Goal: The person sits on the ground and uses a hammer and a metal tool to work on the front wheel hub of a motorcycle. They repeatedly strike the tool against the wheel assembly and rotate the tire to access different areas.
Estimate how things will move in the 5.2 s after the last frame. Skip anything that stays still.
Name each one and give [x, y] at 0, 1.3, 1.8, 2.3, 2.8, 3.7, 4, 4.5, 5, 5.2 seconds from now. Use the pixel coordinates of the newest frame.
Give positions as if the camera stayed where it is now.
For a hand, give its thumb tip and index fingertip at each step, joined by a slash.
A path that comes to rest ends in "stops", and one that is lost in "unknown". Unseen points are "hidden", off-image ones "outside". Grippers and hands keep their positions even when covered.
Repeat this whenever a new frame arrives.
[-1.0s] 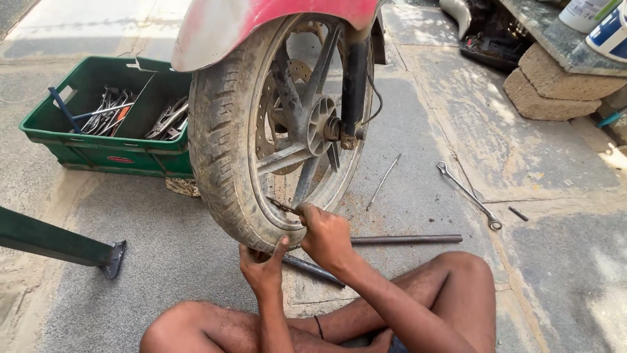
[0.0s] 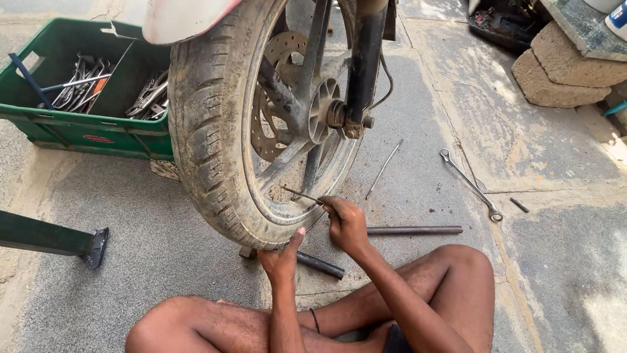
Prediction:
slim metal hand tool: [311, 198] [304, 202] [298, 205] [295, 202] [291, 202] [292, 208] [290, 208] [286, 204] [276, 198] [288, 205]
motorcycle front wheel: [269, 113] [284, 116] [282, 118] [280, 118] [282, 117] [288, 120] [283, 119] [288, 121] [277, 115] [283, 118]
left hand: [302, 230]/[284, 220] [306, 231]/[277, 221] [304, 230]/[277, 220] [301, 230]/[277, 219] [300, 232]/[283, 221] [303, 233]/[267, 224] [299, 235]/[273, 224] [301, 235]/[262, 224] [298, 233]/[262, 222] [298, 234]/[268, 223]
right hand: [327, 206]/[322, 199] [323, 211]/[317, 205] [317, 219]/[307, 204] [319, 214]/[305, 200] [308, 216]/[302, 204] [304, 218]/[299, 209] [303, 218]/[298, 209] [306, 215]/[304, 211] [295, 209]/[296, 207] [304, 220]/[303, 215]

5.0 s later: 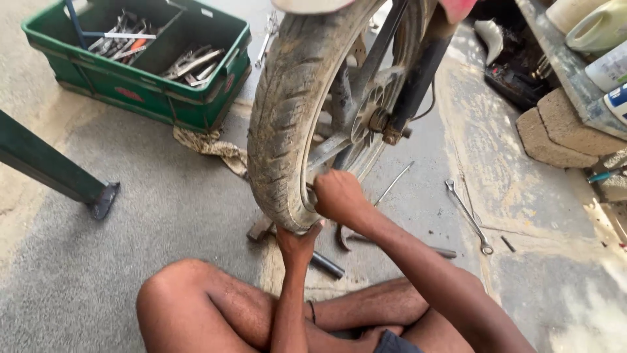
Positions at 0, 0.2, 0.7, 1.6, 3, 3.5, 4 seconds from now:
slim metal hand tool: [312, 187] [323, 196] [325, 199] [329, 196] [346, 187] [338, 195] [335, 197]
motorcycle front wheel: [328, 113] [332, 117] stops
left hand: [324, 225]/[290, 209] [324, 225]/[296, 210] [328, 225]/[309, 213] [330, 226]/[308, 216] [328, 231]/[301, 215] stops
right hand: [329, 201]/[329, 199] [335, 212]/[334, 207] [342, 217]/[334, 199] [344, 211]/[336, 197] [363, 204]/[356, 189] [347, 208]/[345, 195] [344, 210]/[341, 195]

